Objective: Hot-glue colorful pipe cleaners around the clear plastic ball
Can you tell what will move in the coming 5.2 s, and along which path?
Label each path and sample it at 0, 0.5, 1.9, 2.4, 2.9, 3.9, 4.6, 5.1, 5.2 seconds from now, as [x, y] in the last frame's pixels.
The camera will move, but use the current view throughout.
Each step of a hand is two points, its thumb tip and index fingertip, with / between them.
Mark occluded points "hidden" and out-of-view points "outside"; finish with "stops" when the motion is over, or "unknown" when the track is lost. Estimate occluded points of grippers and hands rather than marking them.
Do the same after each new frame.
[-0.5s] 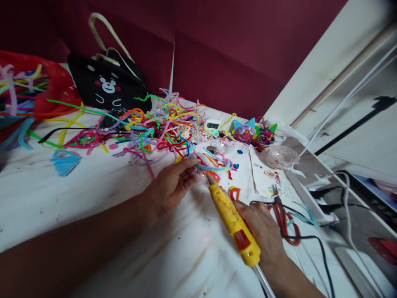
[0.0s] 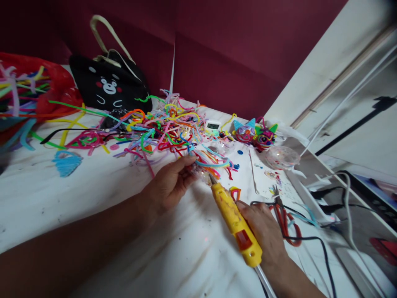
yellow hot glue gun: [236, 222] [224, 223] [214, 224] stops
clear plastic ball wrapped in colorful pipe cleaners: [204, 166] [194, 156] [205, 166] [207, 166] [212, 166] [219, 167] [217, 169] stops
left hand: [193, 159]/[192, 158] [190, 150]/[186, 152] [208, 164]/[207, 161] [207, 163]/[203, 161] [204, 161]/[199, 159] [205, 158]/[202, 151] [219, 184]/[205, 158] [216, 180]/[202, 158] [215, 181]/[203, 156]
right hand: [239, 225]/[228, 210] [228, 225]/[224, 209] [215, 181]/[217, 183] [216, 180]/[218, 187] [216, 178]/[222, 186] [219, 181]/[224, 161] stops

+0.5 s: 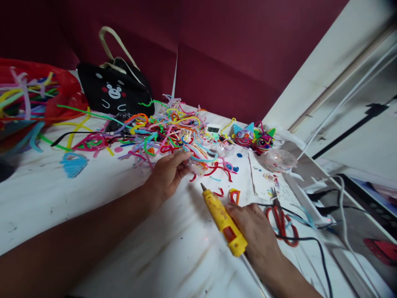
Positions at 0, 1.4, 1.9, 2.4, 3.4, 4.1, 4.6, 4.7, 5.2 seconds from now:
yellow hot glue gun: [225, 222] [215, 223] stops
clear plastic ball wrapped in colorful pipe cleaners: [196, 159] [207, 168] [208, 168] [213, 168] [219, 169] [217, 171] stops
left hand: [192, 153]/[188, 155] [209, 166]/[208, 163] [208, 165]/[204, 163] [206, 163]/[200, 162] [207, 161]/[203, 154] [219, 185]/[207, 161] [216, 182]/[204, 160] [216, 183]/[204, 159] [216, 180]/[212, 161]
right hand: [228, 224]/[224, 209] [215, 182]/[217, 185] [216, 181]/[218, 189] [216, 179]/[222, 187] [220, 182]/[224, 164] [216, 181]/[223, 165] [218, 182]/[225, 163] [217, 182]/[225, 163] [222, 184]/[227, 163]

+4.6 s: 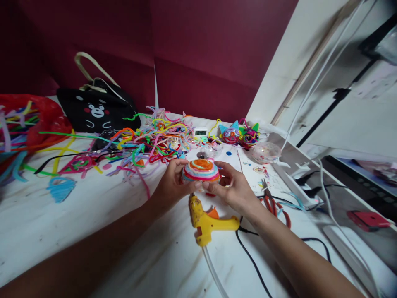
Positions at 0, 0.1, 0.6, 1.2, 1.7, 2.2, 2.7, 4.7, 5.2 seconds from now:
yellow hot glue gun: [207, 223] [207, 223] [207, 223] [207, 223] [202, 220] [212, 216] [248, 190] hidden [245, 196]
clear plastic ball wrapped in colorful pipe cleaners: [201, 173] [201, 173] [201, 175] [195, 170] [186, 166] [185, 166] [192, 172] stops
left hand: [202, 183]/[189, 164] [202, 184]/[190, 163] [201, 181]/[198, 163] [194, 174]/[190, 161] [185, 166]/[180, 157] [184, 167]/[180, 155] [193, 174]/[194, 161] [199, 187]/[188, 157] [198, 187]/[187, 157]
right hand: [203, 183]/[211, 164] [203, 183]/[211, 164] [207, 185]/[212, 164] [218, 179]/[221, 168] [224, 232]/[207, 216] [222, 226]/[212, 206] [244, 208]/[237, 209] unknown

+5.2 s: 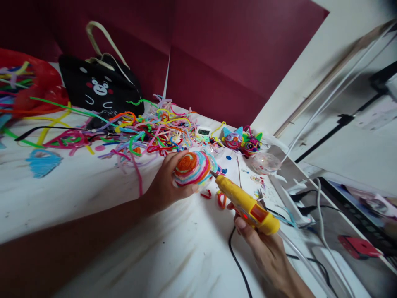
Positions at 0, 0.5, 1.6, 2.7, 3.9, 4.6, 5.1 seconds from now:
right hand: [238, 220]/[232, 211] [234, 222]/[225, 217] [236, 218]/[229, 214] [239, 215]/[236, 218] [240, 217]/[239, 223] [238, 221]/[233, 213] [240, 219]/[239, 226]

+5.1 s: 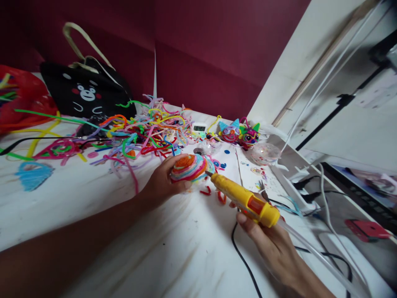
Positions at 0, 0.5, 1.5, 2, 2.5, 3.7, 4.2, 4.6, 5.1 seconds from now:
yellow hot glue gun: [244, 199] [247, 198] [247, 201] [248, 200] [248, 199] hidden hidden hidden [240, 210]

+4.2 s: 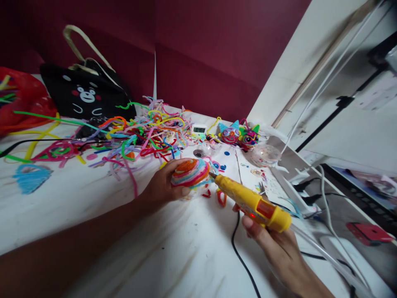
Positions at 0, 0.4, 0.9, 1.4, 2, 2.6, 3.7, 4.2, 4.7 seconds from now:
yellow hot glue gun: hidden hidden [240, 214] [247, 208] [244, 211] [251, 201] [211, 235] [206, 244] [206, 244]
clear plastic ball wrapped in colorful pipe cleaners: [193, 175] [193, 174] [193, 174] [193, 174] [193, 174] [193, 175] [182, 161] [192, 175] [194, 181]
left hand: [193, 190]/[193, 162] [193, 188]/[192, 161] [193, 190]/[192, 162] [193, 189]/[192, 161] [194, 189]/[192, 161] [194, 191]/[194, 163] [183, 170]/[176, 148] [190, 192]/[189, 156] [193, 199]/[195, 163]

